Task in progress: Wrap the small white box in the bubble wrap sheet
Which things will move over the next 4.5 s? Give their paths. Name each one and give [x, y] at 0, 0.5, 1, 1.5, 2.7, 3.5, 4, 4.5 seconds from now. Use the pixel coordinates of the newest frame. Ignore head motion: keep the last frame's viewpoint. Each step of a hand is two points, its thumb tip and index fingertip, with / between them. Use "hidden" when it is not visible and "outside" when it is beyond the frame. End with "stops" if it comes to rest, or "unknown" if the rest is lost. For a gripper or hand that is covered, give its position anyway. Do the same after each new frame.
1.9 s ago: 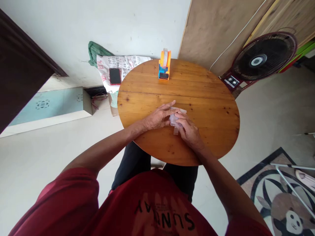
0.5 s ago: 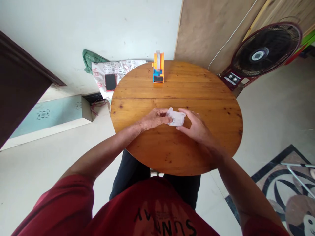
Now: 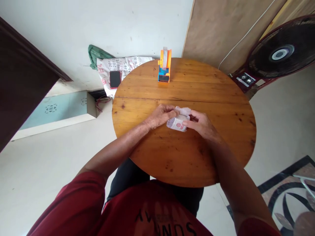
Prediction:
left hand: [179, 113]/[180, 115] [180, 118]/[181, 110] [180, 123]/[180, 105] [181, 123]/[181, 105] [180, 122]/[182, 107] [179, 124]/[183, 107] [180, 123]/[183, 108] [180, 121]/[181, 111]
right hand: [180, 123]/[180, 116] [180, 124]/[179, 113] [188, 113]/[187, 112] [186, 115]/[187, 116] [181, 126]/[181, 123] [182, 123]/[183, 116] [185, 117]/[181, 119] [182, 122]/[179, 125]

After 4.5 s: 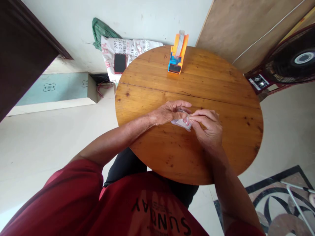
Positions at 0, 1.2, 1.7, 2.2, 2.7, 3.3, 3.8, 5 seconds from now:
small white box with red logo: [183, 121] [185, 118] [184, 116] [185, 116] [186, 116] [187, 113] stops
pinkish bubble wrap sheet: [183, 121] [183, 119] [182, 117] [184, 116] [184, 117] [186, 114] stops
left hand: [189, 118]/[191, 108] [189, 113]/[190, 106] [188, 111]/[188, 104] [181, 103]/[181, 98] [178, 126]/[189, 100] [183, 124]/[191, 100] stops
right hand: [190, 119]/[187, 122] [187, 129]/[198, 104] [187, 124]/[194, 108] [188, 127]/[203, 100] [185, 126]/[194, 101] [188, 123]/[196, 101] [187, 123]/[188, 109] [188, 124]/[194, 103]

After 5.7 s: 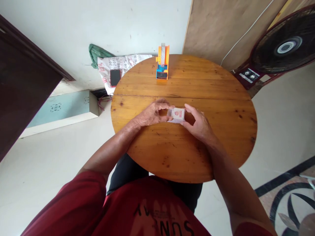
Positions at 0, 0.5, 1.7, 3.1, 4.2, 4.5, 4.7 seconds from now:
left hand: [172, 120]/[176, 111] [172, 120]/[175, 110] [174, 123]/[178, 106] [175, 122]/[178, 112] [173, 125]/[177, 105] stops
right hand: [182, 122]/[182, 104] [188, 123]/[188, 121] [182, 124]/[182, 107] [182, 121]/[180, 112] [183, 118]/[183, 110] [180, 119]/[180, 115] [179, 116]/[179, 116]

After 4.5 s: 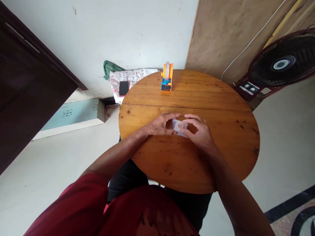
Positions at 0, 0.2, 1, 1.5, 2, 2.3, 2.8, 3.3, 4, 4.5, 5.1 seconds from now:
small white box with red logo: [181, 127] [179, 128] [180, 127] [179, 126] [178, 126] [176, 126] [176, 128] [177, 128] [171, 142] [174, 132] [174, 132]
left hand: [176, 134]/[181, 116] [176, 135]/[181, 116] [175, 133]/[181, 116] [177, 131]/[180, 118] [174, 120]/[177, 119] [173, 119]/[177, 117] [179, 131]/[181, 116] [179, 138]/[183, 108] [180, 123]/[182, 123] [178, 120]/[173, 122] [180, 121]/[178, 122]
right hand: [182, 128]/[182, 123] [181, 125]/[181, 125] [184, 135]/[183, 120] [185, 132]/[184, 118] [183, 125]/[182, 122] [180, 123]/[179, 125] [183, 117]/[182, 122] [191, 109]/[188, 110] [200, 102]/[196, 104] [206, 101]/[203, 104] [176, 118]/[180, 121]

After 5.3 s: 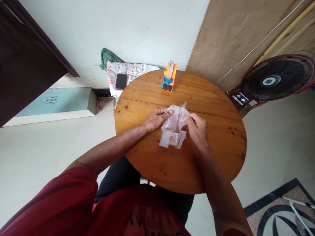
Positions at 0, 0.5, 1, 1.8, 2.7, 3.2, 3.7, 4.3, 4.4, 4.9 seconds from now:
pinkish bubble wrap sheet: [174, 127] [178, 125] [177, 126] [177, 118] [176, 120] [175, 121] [173, 130] stops
left hand: [177, 111]/[173, 119] [173, 108]/[164, 112] [178, 126]/[169, 121] [164, 106]/[160, 105] [170, 115]/[171, 115] [173, 119]/[174, 118] [166, 165]/[172, 166] [176, 157]/[173, 156] [176, 158]/[172, 157] [189, 156]/[185, 154]
right hand: [186, 116]/[186, 123] [190, 114]/[186, 114] [189, 115]/[181, 115] [197, 113]/[196, 115] [193, 116]/[199, 109] [192, 118]/[195, 110] [193, 118]/[195, 109] [195, 119]/[199, 108] [195, 119]/[195, 113] [195, 119]/[196, 115]

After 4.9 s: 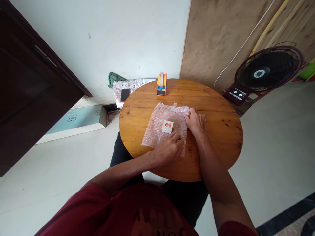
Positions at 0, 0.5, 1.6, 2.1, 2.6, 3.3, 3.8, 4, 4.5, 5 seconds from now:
small white box with red logo: [167, 127] [167, 127] [167, 127] [167, 127] [167, 126] [179, 120] [201, 119] stops
left hand: [182, 146]/[180, 146] [189, 144]/[188, 129] unknown
right hand: [187, 116]/[188, 112] [190, 115]/[190, 113] [179, 114]/[178, 112] [179, 114]/[178, 112] [167, 132]/[165, 121] [179, 126]/[177, 119] [201, 120]/[200, 110] [199, 110]/[196, 102] [175, 115]/[174, 110] [176, 117]/[177, 110]

